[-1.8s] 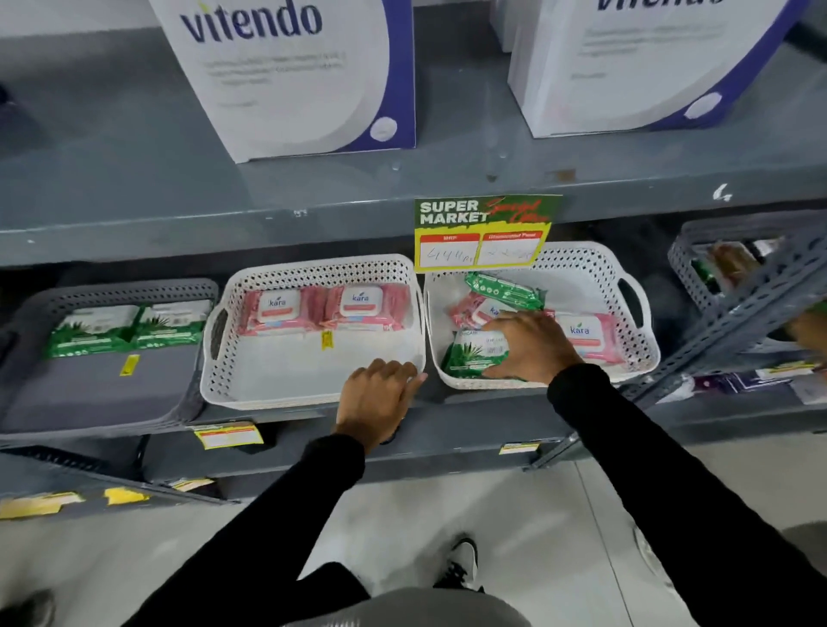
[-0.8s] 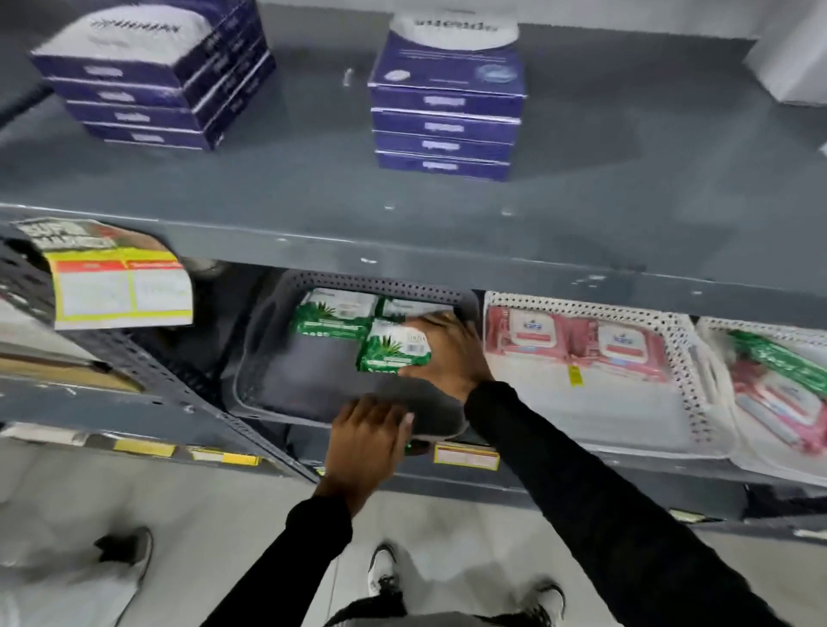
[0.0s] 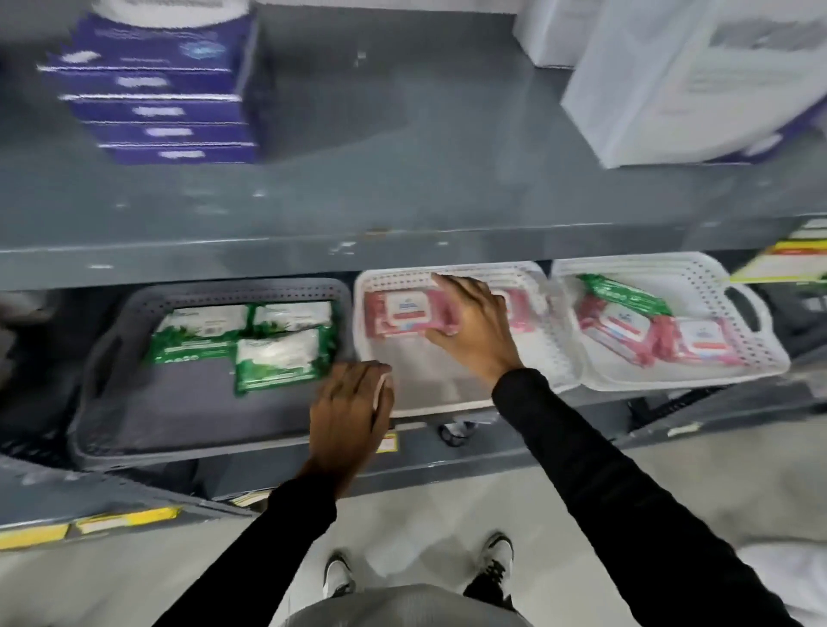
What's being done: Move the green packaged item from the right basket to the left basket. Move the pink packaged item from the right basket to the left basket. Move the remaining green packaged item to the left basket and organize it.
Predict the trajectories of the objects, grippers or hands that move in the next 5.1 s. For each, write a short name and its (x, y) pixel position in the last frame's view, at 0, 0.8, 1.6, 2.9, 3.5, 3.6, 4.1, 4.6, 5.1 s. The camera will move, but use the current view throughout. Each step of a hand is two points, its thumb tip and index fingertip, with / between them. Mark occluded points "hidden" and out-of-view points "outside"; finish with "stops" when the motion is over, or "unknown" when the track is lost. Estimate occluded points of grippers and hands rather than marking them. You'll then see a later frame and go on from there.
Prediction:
pink Kara wipes pack: (622, 328) (613, 322) (490, 346) stops
pink Kara wipes pack: (700, 341) (700, 341) (700, 341) (682, 326) (434, 332) (413, 347) stops
left hand: (382, 380)/(384, 376) (544, 389)/(529, 397) (489, 394)/(478, 405) (559, 393)/(546, 389) (433, 401)/(427, 408) (432, 403)/(427, 411) (457, 399)/(448, 404) (552, 386)/(541, 381) (558, 382)/(544, 388)
right hand: (424, 330)/(437, 277) (604, 344)/(618, 313) (498, 368)/(485, 318) (670, 355)/(670, 302) (428, 370)/(422, 311) (410, 378)/(403, 324) (472, 329)/(481, 282) (613, 314)/(630, 269) (612, 319)/(617, 279)

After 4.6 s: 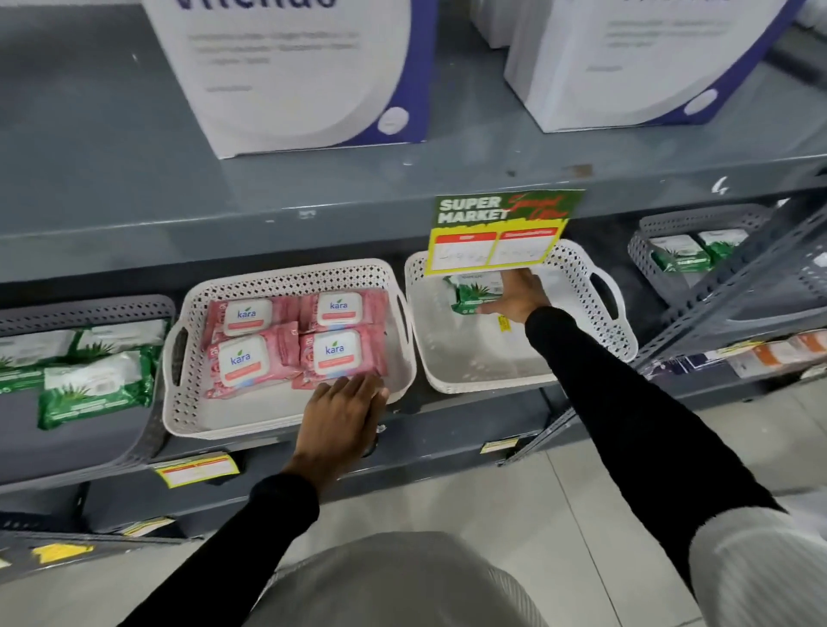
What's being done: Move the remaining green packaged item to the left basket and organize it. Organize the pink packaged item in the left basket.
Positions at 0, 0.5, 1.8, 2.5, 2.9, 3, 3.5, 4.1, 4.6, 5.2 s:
green wipes pack: (94, 388) (94, 388) (94, 388) (76, 393) (97, 388) (95, 389) (107, 399) (98, 402) (100, 400) (108, 400)
green wipes pack: (481, 291) (479, 290) outside outside outside (0, 403) outside (1, 413) (10, 411) outside
left hand: (379, 394)/(378, 389) (385, 390)/(380, 396) outside outside outside outside outside (2, 378)/(35, 346) (9, 373)/(43, 342) (240, 365)/(243, 325)
right hand: (476, 311)/(496, 263) (473, 316)/(482, 274) outside (42, 435)/(43, 354) (89, 420)/(72, 364) (88, 418)/(72, 364) (90, 427)/(87, 374) (54, 366)/(90, 334) (56, 357)/(96, 328) (271, 336)/(279, 300)

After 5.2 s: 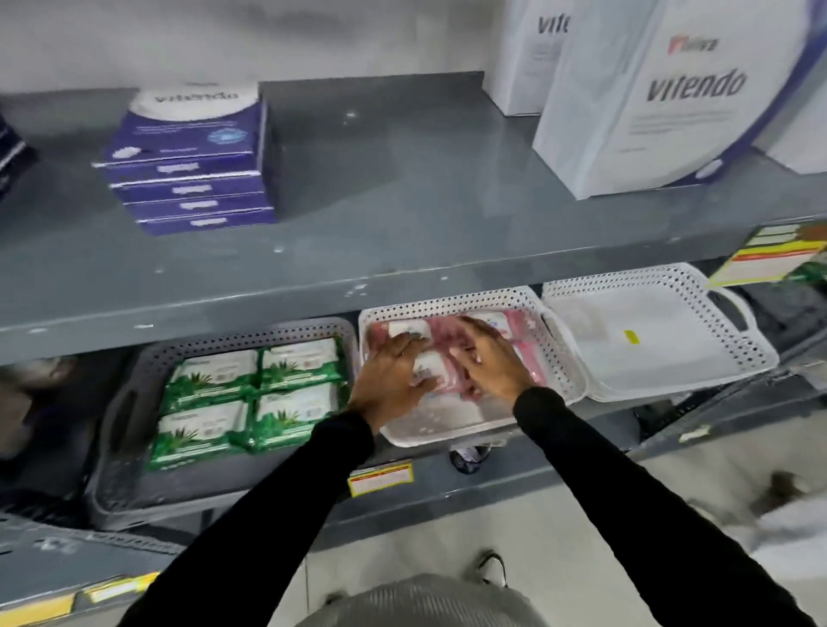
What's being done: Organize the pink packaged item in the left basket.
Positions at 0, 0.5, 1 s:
left hand: (440, 376)/(423, 341) (444, 407)/(446, 355) (442, 349)/(433, 327)
right hand: (453, 351)/(453, 318) (515, 382)/(496, 342) (482, 338)/(485, 312)

